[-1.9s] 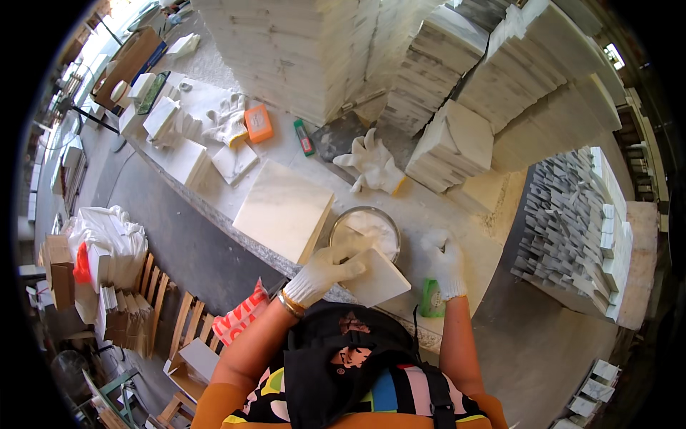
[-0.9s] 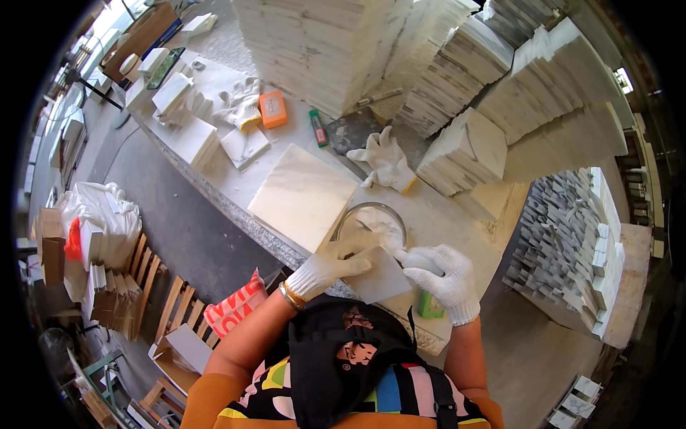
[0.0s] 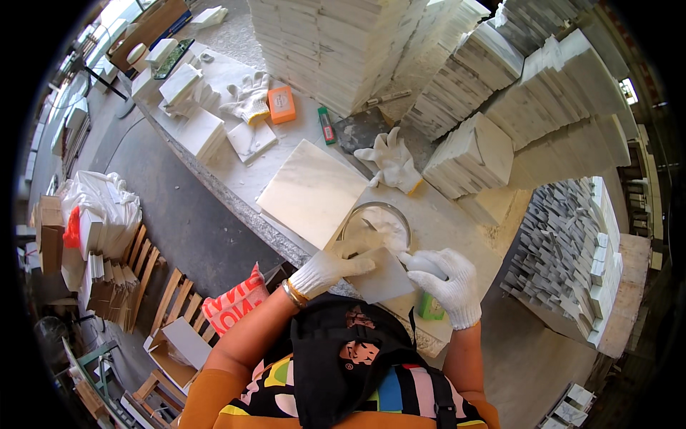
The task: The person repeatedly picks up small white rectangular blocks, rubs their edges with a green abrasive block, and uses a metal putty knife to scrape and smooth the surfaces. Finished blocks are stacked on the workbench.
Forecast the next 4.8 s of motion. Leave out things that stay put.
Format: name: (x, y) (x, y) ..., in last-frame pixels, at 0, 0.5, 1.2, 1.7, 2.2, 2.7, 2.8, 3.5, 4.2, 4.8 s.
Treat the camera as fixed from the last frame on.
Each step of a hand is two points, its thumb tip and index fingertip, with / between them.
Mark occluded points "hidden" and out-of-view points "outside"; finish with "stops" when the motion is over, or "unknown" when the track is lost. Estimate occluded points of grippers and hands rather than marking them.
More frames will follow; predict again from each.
white square marble tile: (381, 276) (380, 275) (378, 275) (377, 276) (374, 272) (371, 265) (370, 264) (366, 274) (354, 270) (351, 266)
small white glue bottle: (422, 265) (423, 267) (425, 268) (420, 265) (441, 246) (436, 243) stops
left hand: (374, 266)/(378, 247) (372, 265)/(375, 254) (373, 262)/(375, 254) (372, 265)/(375, 254) (371, 264)/(369, 254) (369, 265)/(358, 256) (365, 261)/(356, 256) (360, 258)/(361, 242) (351, 277)/(352, 257) (343, 279)/(340, 262)
right hand: (414, 276)/(418, 256) (413, 279)/(419, 259) (415, 280)/(418, 260) (412, 276)/(416, 258) (431, 251)/(435, 241) (428, 247)/(434, 238) (427, 249)/(433, 237) (397, 273)/(399, 265) (377, 272)/(372, 270) (436, 263)/(442, 258)

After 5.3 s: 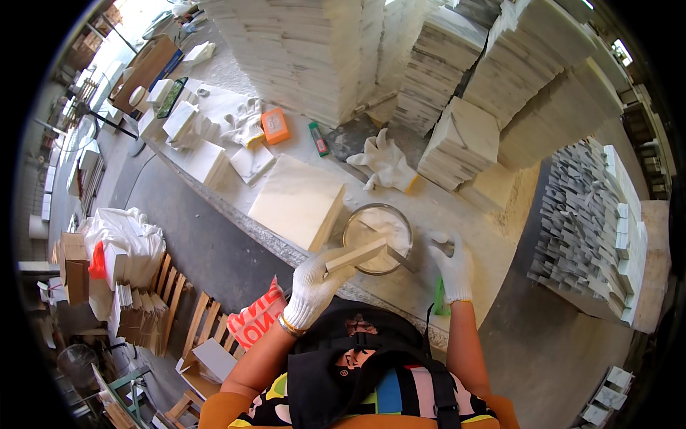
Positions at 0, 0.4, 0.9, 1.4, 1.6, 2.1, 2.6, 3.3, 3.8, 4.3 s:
small white glue bottle: (441, 240) (441, 240) (430, 255) (420, 255) (420, 256) (419, 257) (418, 255) (443, 242) (451, 241) (451, 238)
right hand: (431, 249)/(449, 232) (431, 243)/(438, 233) (421, 269)/(427, 247) (415, 270)/(418, 247) (413, 271)/(420, 250) (414, 272)/(420, 251) (417, 269)/(414, 245) (434, 251)/(439, 237) (444, 248)/(449, 236) (433, 268)/(439, 255)

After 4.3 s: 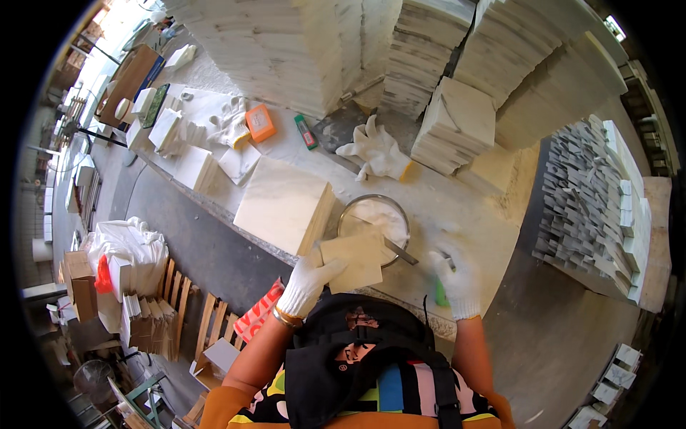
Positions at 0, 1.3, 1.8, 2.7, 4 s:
white square marble tile: (353, 262) (346, 250) (356, 258) (359, 278) (358, 272)
flat metal scraper blade: (400, 252) (394, 236) (404, 246) (403, 242) (366, 242)
left hand: (343, 264)/(347, 248) (341, 268)/(335, 245) (335, 266)/(350, 248) (346, 299)/(363, 286) (344, 276)/(339, 245)
right hand: (433, 258)/(439, 244) (409, 250)/(410, 235) (413, 256)/(410, 241) (416, 247)/(410, 247) (382, 241)/(382, 242)

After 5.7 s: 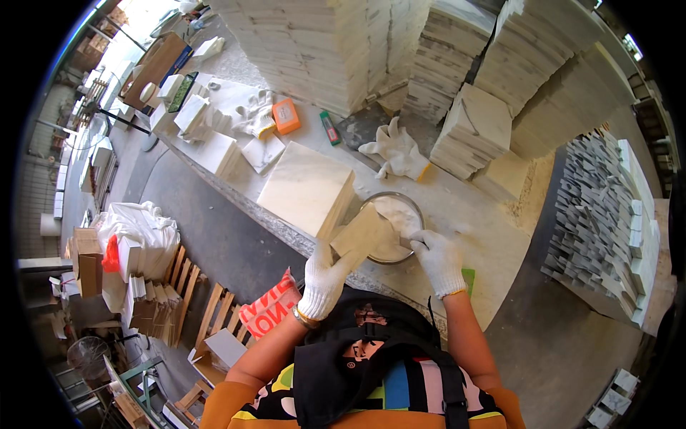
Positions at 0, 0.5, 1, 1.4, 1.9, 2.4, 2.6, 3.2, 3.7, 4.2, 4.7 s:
white square marble tile: (358, 237) (357, 237) (381, 256) (323, 207) (317, 204) stops
flat metal scraper blade: (406, 243) (399, 231) (415, 235) (425, 238) (368, 213) (354, 228) (358, 233) (362, 234) (349, 229) (352, 238) (348, 212)
left hand: (353, 254)/(344, 233) (353, 254)/(345, 231) (363, 267)/(357, 233) (300, 204)/(288, 151) (303, 208)/(296, 140) (308, 249)/(323, 170) (309, 250)/(322, 170) (311, 246)/(321, 170) (312, 248)/(321, 169) (314, 245)/(319, 171) (308, 246)/(322, 172)
right hand: (415, 242)/(416, 238) (414, 239)/(415, 229) (422, 261)/(422, 250) (437, 253)/(433, 246) (387, 228)/(381, 203) (369, 252)/(365, 223) (373, 258)/(371, 228) (369, 263)/(371, 230) (360, 257)/(357, 221) (356, 267)/(358, 230) (370, 233)/(356, 202)

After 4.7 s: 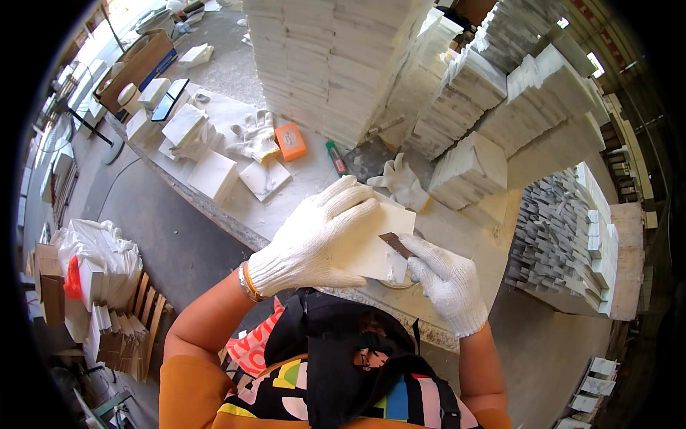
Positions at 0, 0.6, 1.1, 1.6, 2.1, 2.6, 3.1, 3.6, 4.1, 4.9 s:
flat metal scraper blade: (397, 246) (390, 267) (398, 272) (394, 272) (381, 273) (393, 271) (388, 270) (397, 272) (356, 273) (360, 265)
left hand: (361, 280)/(382, 210) (359, 277)/(381, 209) (356, 283)/(384, 209) (347, 275)/(376, 212) (351, 280)/(382, 210) (353, 279)/(384, 209) (358, 272)/(380, 215) (359, 280)/(385, 211) (357, 272)/(383, 214) (347, 298)/(323, 193)
right hand: (417, 264)/(406, 237) (415, 285)/(399, 259) (406, 294)/(405, 263) (401, 300)/(402, 267) (398, 292)/(393, 261) (410, 290)/(401, 262) (401, 293)/(397, 262) (408, 295)/(405, 265) (375, 293)/(367, 264) (368, 300)/(368, 248)

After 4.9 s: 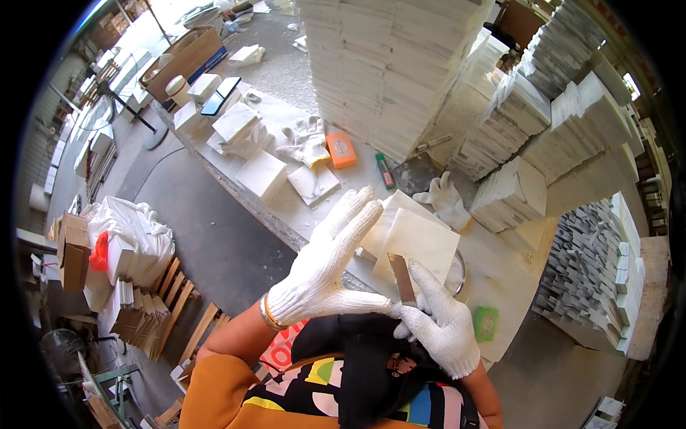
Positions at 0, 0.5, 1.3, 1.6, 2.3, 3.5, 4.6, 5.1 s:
flat metal scraper blade: (402, 278) (355, 292) (447, 278) (437, 252) (422, 286) (406, 287) (499, 255) (401, 236)
left hand: (386, 307)/(377, 206) (287, 262)/(282, 246) (349, 288)/(338, 250) (399, 287)/(428, 217) (399, 286)/(427, 224) (403, 288)/(431, 222) (409, 257)/(422, 230) (414, 237)/(416, 220)
right hand: (405, 312)/(411, 263) (367, 323)/(368, 275) (463, 296)/(462, 274) (453, 273)/(451, 250) (440, 303)/(439, 283) (424, 308)/(420, 285) (489, 272)/(489, 257) (439, 241)/(424, 215)

